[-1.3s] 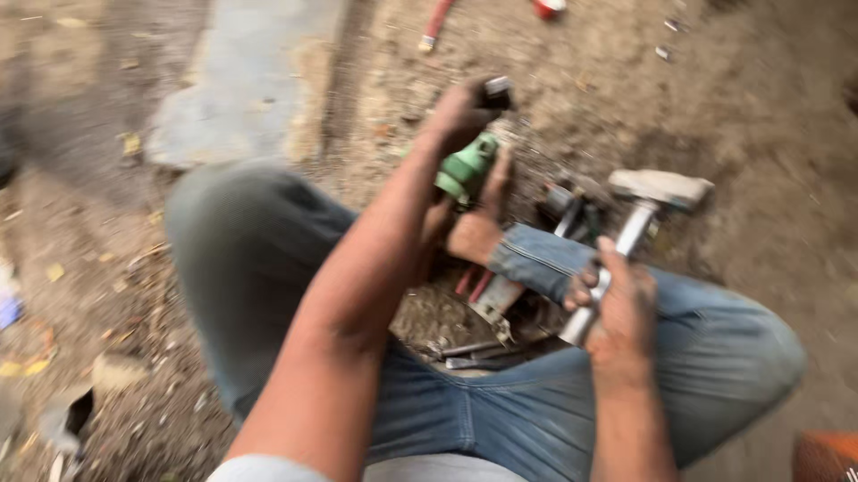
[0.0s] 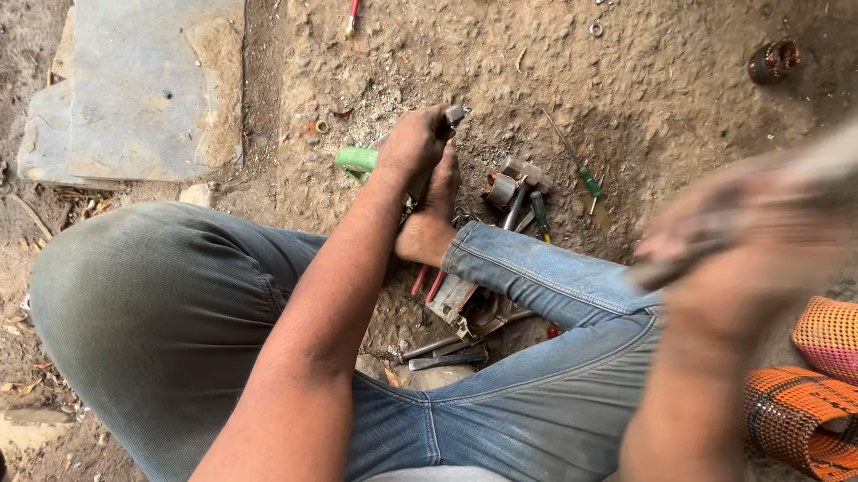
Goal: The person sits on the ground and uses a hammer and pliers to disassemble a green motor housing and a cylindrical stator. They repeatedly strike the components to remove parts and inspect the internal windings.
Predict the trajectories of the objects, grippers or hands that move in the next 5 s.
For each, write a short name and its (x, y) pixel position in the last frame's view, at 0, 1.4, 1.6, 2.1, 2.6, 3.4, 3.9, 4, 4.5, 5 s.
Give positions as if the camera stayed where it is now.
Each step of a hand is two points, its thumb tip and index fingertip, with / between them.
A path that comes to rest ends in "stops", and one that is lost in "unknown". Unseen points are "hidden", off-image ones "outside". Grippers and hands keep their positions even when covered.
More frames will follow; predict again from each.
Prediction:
green motor housing: (375, 166) (375, 166) (367, 159) (375, 152) (365, 153) (394, 172) (403, 169) (396, 171) (393, 162) (440, 132)
hammer with metal pipe handle: (764, 208) (498, 183) (495, 205) (460, 215) stops
dark steel chisel: (450, 120) (443, 117) (441, 121) (443, 118) (449, 97) (463, 50) (435, 102) (445, 108) hidden hidden
left hand: (448, 127)/(448, 121) (445, 127)/(446, 110) (433, 139)/(421, 141) (416, 127)/(410, 123) (415, 121)/(409, 114) (448, 130)/(458, 75) (448, 117)/(444, 106) (455, 123)/(451, 109) (426, 105)/(408, 118) (412, 2)/(415, 39)
right hand: (756, 177)/(709, 199) (502, 203)/(498, 198) (494, 197)/(489, 195) (453, 89)/(448, 96) (424, 82)/(429, 99) (477, 35)/(458, 49) (440, 133)/(451, 118) (445, 138)/(452, 140) (475, 169)/(486, 166) (519, 125)/(480, 127)

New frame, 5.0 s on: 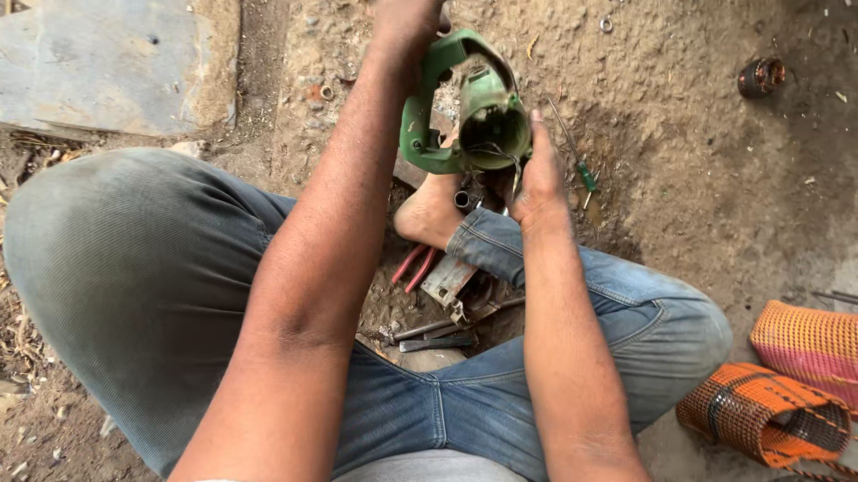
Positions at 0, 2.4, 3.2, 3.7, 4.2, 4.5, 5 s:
green motor housing: (469, 107) (434, 133) stops
long green-handled screwdriver: (575, 154) (575, 154) (575, 154) (574, 157) (574, 159) (574, 142) (550, 85)
left hand: outside/(447, 8) (472, 82)/(461, 84) (415, 117)/(425, 87) (412, 122)/(429, 111) (424, 121)/(428, 111) (415, 115)/(417, 108) (407, 96)/(403, 96)
right hand: (540, 111)/(498, 110) (472, 145)/(468, 144) (459, 160)/(462, 161) (565, 131)/(587, 138) (564, 176)/(589, 155) (562, 142)/(589, 130) (579, 98)/(576, 85)

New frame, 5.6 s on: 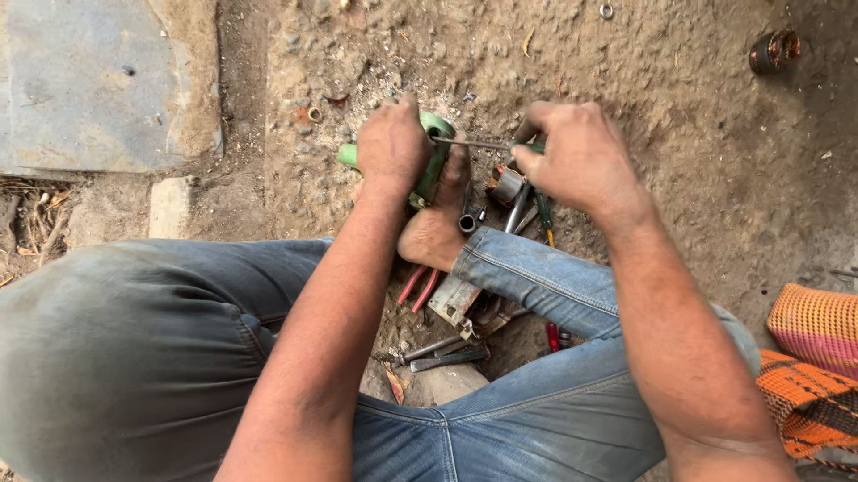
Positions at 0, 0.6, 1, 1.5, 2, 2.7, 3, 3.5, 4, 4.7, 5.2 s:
green motor housing: (422, 154) (375, 158) (373, 159) (363, 164) (364, 161) (367, 158) (366, 156) (413, 155) (412, 173) (411, 163) (454, 151)
hammer with metal pipe handle: (469, 218) (469, 218) (469, 218) (469, 218) (490, 217) (669, 115) (572, 135) (491, 200) (476, 215) (490, 229) (490, 229)
long green-handled screwdriver: (507, 146) (472, 122) (490, 109) (459, 94) (462, 96) (471, 100) (461, 98) (426, 61) (445, 82) (505, 246) (505, 246)
left hand: (410, 123)/(407, 118) (467, 123)/(467, 124) (466, 118)/(467, 120) (451, 111)/(436, 118) (445, 118)/(434, 115) (450, 118)/(436, 122) (439, 119)/(440, 116) (437, 77)/(426, 87) (470, 80)/(452, 90) (436, 109)/(394, 125) (422, 39)/(415, 74)
right hand: (523, 152)/(530, 137) (489, 61)/(516, 73) outside/(532, 16) (532, 97)/(558, 105) (476, 198)/(475, 205) (595, 200)/(577, 200) (548, 190)/(537, 199) (492, 216)/(490, 214) (477, 213)/(501, 203) (511, 193)/(519, 189) (522, 173)/(521, 172)

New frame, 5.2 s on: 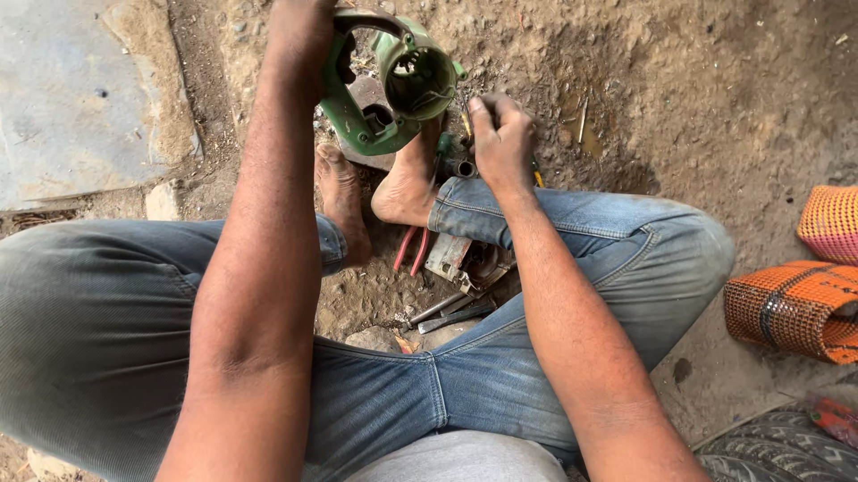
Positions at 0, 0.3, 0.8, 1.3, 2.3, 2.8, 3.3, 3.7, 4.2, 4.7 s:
green motor housing: (391, 83) (394, 91) (420, 121) (436, 131) (376, 91) (273, 84) (276, 79) (288, 89) stops
small metal ring with wire: hidden hidden hidden hidden (445, 107) (472, 110) (471, 101) (513, 79) (535, 79) (531, 95)
left hand: outside/(343, 17) outside/(363, 29) (443, 35)/(403, 66) (456, 54)/(425, 91) outside/(354, 46) (331, 64)/(311, 73) (334, 75)/(301, 49) (485, 65)/(509, 35) (523, 76)/(519, 76) (526, 84)/(526, 89)
right hand: (477, 101)/(478, 102) (462, 98)/(463, 98) (421, 151)/(423, 142) (449, 139)/(452, 143) (469, 112)/(466, 111) (504, 118)/(491, 115) (531, 118)/(516, 116) (573, 106)/(557, 109) (555, 113)/(551, 105) (547, 110)/(534, 110)

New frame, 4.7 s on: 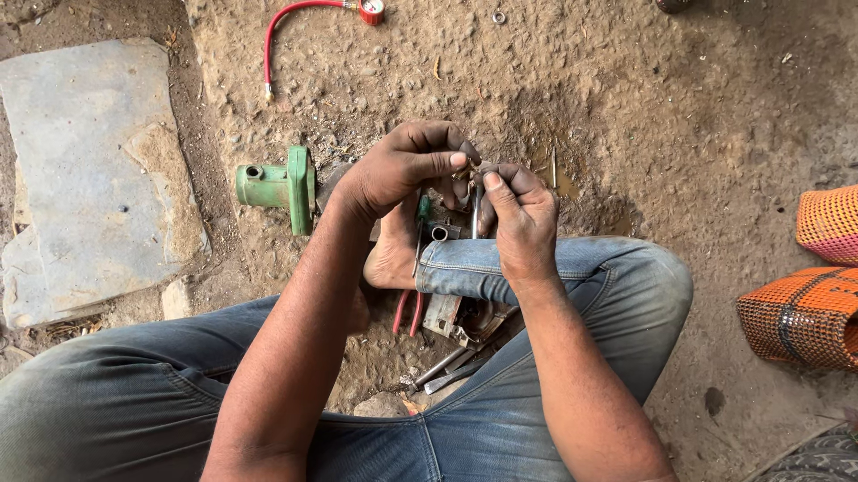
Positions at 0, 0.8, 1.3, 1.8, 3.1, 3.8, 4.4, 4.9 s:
small metal ring with wire: (473, 166) (494, 154) (498, 156) (511, 153) (402, 205) (393, 206) (419, 201) (411, 214)
left hand: (465, 159)/(468, 162) (493, 143)/(487, 148) (509, 133)/(497, 139) (504, 157)/(498, 152) (404, 224)/(404, 188) (383, 216)/(392, 184) (413, 223)/(421, 197) (413, 228)/(411, 209)
right hand: (490, 176)/(480, 177) (496, 170)/(482, 174) (496, 169)/(485, 187) (539, 140)/(534, 162) (442, 228)/(445, 222) (425, 222)/(430, 218) (459, 211)/(457, 216) (465, 207)/(460, 212)

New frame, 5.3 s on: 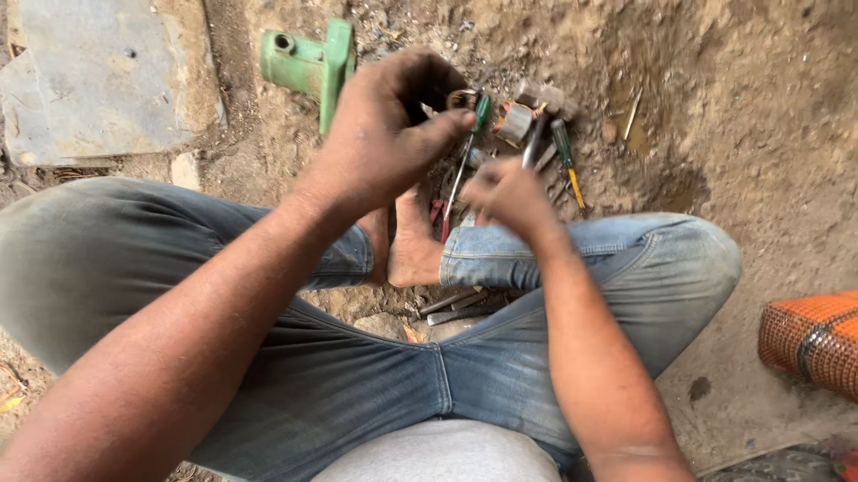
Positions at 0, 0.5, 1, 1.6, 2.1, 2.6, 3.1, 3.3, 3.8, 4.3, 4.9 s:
red-handled pliers: (440, 214) hidden hidden (439, 196) (454, 224) (452, 174) (459, 151) (461, 156) (468, 161) (471, 165) (475, 169)
small metal ring with wire: (463, 100) (494, 83) (474, 69) (435, 32) outside (423, 75) (447, 104) (450, 120) (453, 128) (458, 135) (460, 135)
left hand: (464, 122)/(455, 107) (497, 105)/(490, 71) (483, 92)/(479, 56) (437, 46)/(437, 16) (394, 16)/outside (420, 92)/(425, 65) (443, 128)/(448, 88) (447, 139)/(446, 109) (451, 146)/(450, 116) (456, 153)/(457, 122) (446, 127)/(449, 148)
right hand: (466, 189)/(470, 196) (419, 167)/(427, 150) (427, 173)/(443, 163) (426, 137)/(448, 122) (436, 201)/(445, 183) (428, 178)/(423, 191) (437, 174)/(438, 154) (436, 172)/(440, 162) (445, 166)/(448, 152) (436, 176)/(433, 184) (440, 172)/(435, 175)

